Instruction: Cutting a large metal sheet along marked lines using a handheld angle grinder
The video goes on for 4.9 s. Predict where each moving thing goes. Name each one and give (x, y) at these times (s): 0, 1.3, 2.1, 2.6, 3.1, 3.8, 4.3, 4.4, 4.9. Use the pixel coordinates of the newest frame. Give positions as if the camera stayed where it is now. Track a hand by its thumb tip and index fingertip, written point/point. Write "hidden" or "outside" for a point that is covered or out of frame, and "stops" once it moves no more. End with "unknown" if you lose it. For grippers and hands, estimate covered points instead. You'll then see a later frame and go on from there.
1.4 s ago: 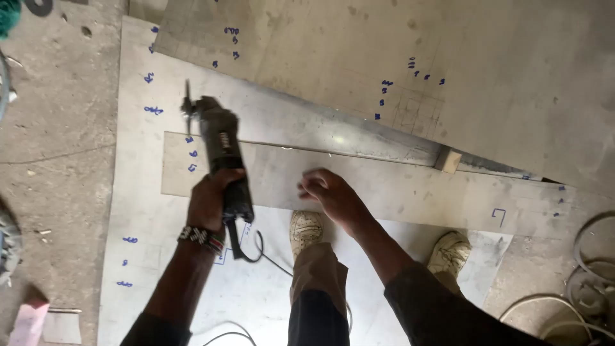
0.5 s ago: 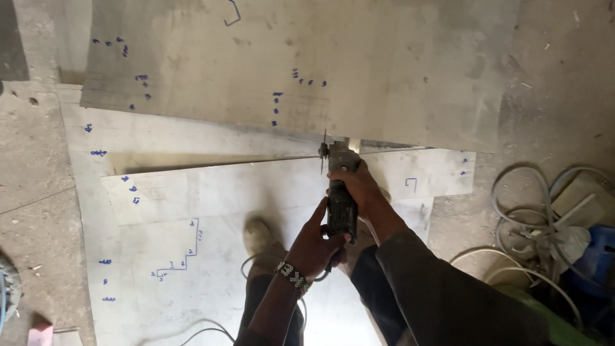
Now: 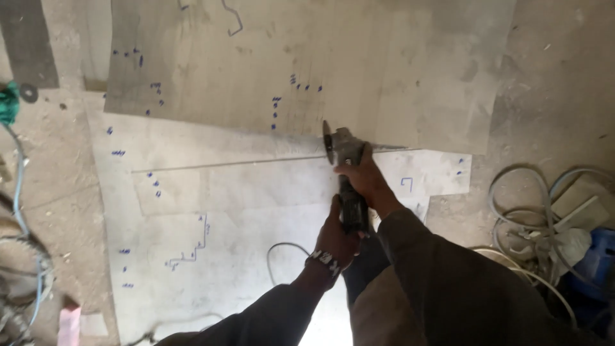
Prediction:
corded angle grinder: (350, 175) (314, 157) (318, 152) (319, 151) (321, 148) (317, 142) (318, 145) (319, 148) (318, 136)
left hand: (359, 229)/(335, 197) (315, 171)/(306, 160) (319, 167)/(310, 157) (319, 166)/(310, 155) (325, 173)/(316, 150) (323, 168)/(311, 141) (322, 173)/(314, 149) (320, 174)/(312, 150) (322, 165)/(314, 140)
right hand: (323, 164)/(360, 143) (297, 146)/(332, 143) (301, 142)/(336, 142) (304, 140)/(336, 141) (306, 144)/(338, 144) (303, 138)/(336, 138) (305, 142)/(337, 144) (306, 144)/(335, 145) (304, 134)/(337, 134)

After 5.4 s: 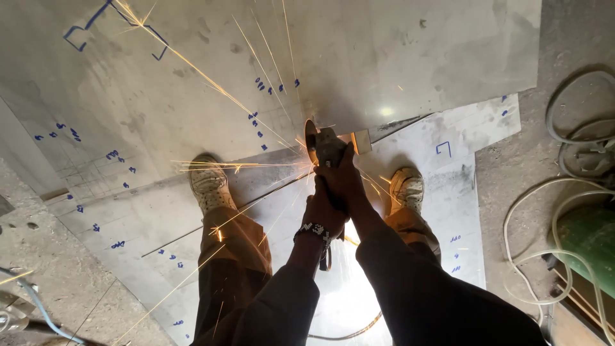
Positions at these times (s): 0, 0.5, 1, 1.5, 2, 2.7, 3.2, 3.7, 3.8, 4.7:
corded angle grinder: (331, 164) (333, 167) (325, 161) (325, 155) (328, 154) (329, 149) (331, 152) (329, 144) (329, 146) (328, 139)
left hand: (353, 215)/(320, 176) (354, 213)/(323, 179) (349, 212)/(312, 174) (340, 203)/(314, 168) (341, 202)/(315, 159) (342, 195)/(318, 163) (343, 196)/(319, 165) (342, 192)/(318, 161) stops
right hand: (311, 168)/(349, 143) (317, 168)/(351, 145) (310, 163)/(346, 138) (307, 159)/(347, 137) (313, 158)/(348, 135) (313, 154)/(349, 129) (316, 153)/(350, 133) (313, 149)/(348, 125) (313, 150)/(348, 126) (310, 143)/(346, 118)

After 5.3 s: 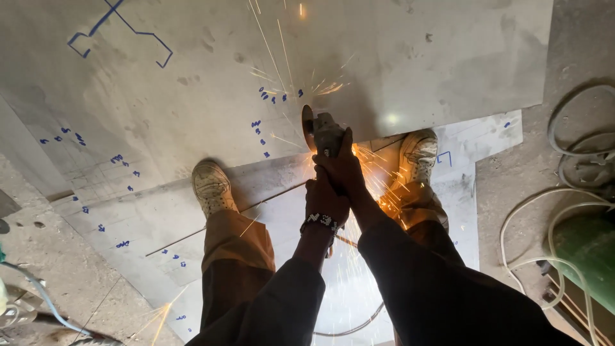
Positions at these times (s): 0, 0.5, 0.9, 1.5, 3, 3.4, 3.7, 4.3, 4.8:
corded angle grinder: (328, 152) (327, 150) (324, 143) (323, 137) (323, 131) (322, 131) (321, 126) (318, 121) (320, 118)
left hand: (341, 201)/(318, 168) (341, 199)/(321, 167) (339, 195)/(314, 161) (336, 188)/(314, 154) (339, 181)/(314, 146) (336, 177)/(315, 144) (337, 175)/(315, 142) (335, 171)/(313, 137) (335, 169)/(310, 134)
right hand: (310, 157)/(347, 128) (311, 156)/(347, 127) (307, 150)/(345, 121) (306, 142)/(344, 113) (308, 135)/(344, 108) (305, 132)/(344, 108) (304, 129)/(342, 103) (301, 125)/(340, 97) (301, 123)/(340, 96)

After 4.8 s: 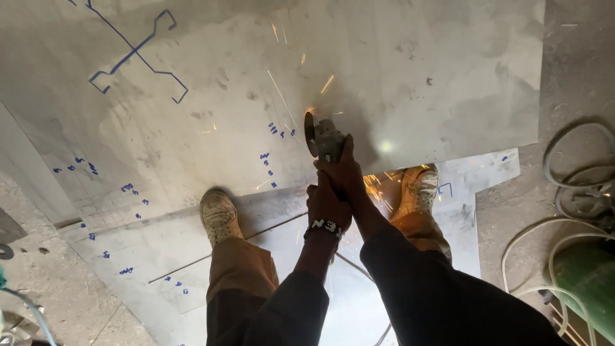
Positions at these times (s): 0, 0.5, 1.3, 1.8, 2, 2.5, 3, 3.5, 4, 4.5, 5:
corded angle grinder: (329, 157) (331, 154) (349, 153) (326, 146) (327, 146) (329, 147) (326, 135) (328, 141) (326, 135) (326, 133) (322, 124)
left hand: (343, 206)/(319, 171) (348, 201)/(324, 169) (373, 201)/(340, 175) (350, 196)/(321, 166) (345, 197)/(316, 165) (349, 194)/(315, 160) (344, 194)/(318, 164) (347, 190)/(315, 154) (343, 186)/(310, 150) (346, 182)/(313, 145) (341, 174)/(308, 139)
right hand: (311, 162)/(347, 134) (314, 157)/(350, 130) (325, 155)/(361, 123) (305, 147)/(346, 118) (307, 150)/(347, 120) (311, 148)/(348, 123) (308, 137)/(345, 107) (309, 143)/(347, 114) (308, 137)/(346, 108) (307, 134)/(345, 106) (303, 126)/(343, 96)

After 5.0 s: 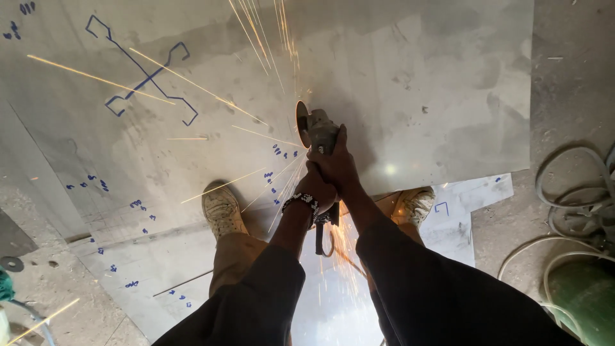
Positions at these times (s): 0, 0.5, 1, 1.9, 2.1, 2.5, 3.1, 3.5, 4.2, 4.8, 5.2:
corded angle grinder: (322, 152) (321, 150) (324, 151) (319, 140) (318, 139) (316, 129) (315, 132) (322, 133) (392, 129) (323, 123) (316, 119)
left hand: (339, 200)/(309, 165) (336, 195)/(307, 161) (337, 192)/(309, 159) (332, 182)/(306, 151) (331, 177)/(305, 147) (330, 174)/(302, 140) (332, 172)/(304, 139) (343, 173)/(309, 142) (430, 162)/(364, 135) (355, 161)/(315, 137) (341, 154)/(311, 131)
right hand: (304, 155)/(342, 126) (304, 150)/(341, 123) (305, 151)/(342, 125) (302, 141)/(338, 113) (302, 141)/(338, 113) (295, 131)/(334, 101) (297, 131)/(336, 103) (297, 134)/(336, 107) (367, 131)/(388, 99) (289, 122)/(331, 100) (287, 118)/(331, 96)

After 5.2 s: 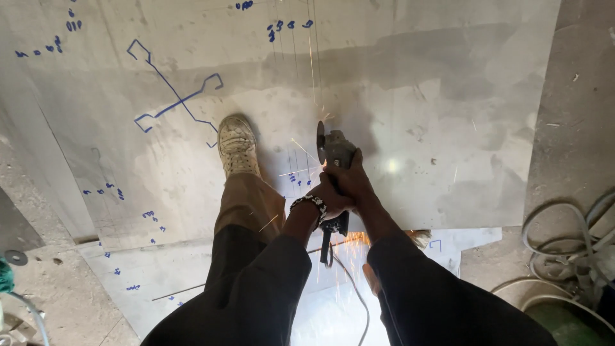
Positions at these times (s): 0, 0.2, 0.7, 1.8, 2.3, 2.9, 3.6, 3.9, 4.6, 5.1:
corded angle grinder: (337, 170) (335, 167) (335, 165) (335, 159) (337, 156) (333, 148) (334, 145) (334, 141) (335, 137) (332, 132)
left hand: (359, 210)/(331, 180) (358, 209)/(326, 169) (356, 208)/(328, 167) (352, 201)/(324, 161) (352, 197)/(324, 157) (352, 191)/(323, 149) (350, 191)/(324, 147) (355, 186)/(324, 144) (352, 181)/(323, 142) (351, 175)/(323, 137)
right hand: (312, 167)/(351, 146) (316, 163)/(353, 143) (315, 163)/(354, 144) (319, 157)/(355, 139) (316, 152)/(354, 133) (316, 146)/(355, 127) (316, 145)/(356, 124) (314, 140)/(355, 119) (316, 134)/(355, 115) (315, 132)/(354, 111)

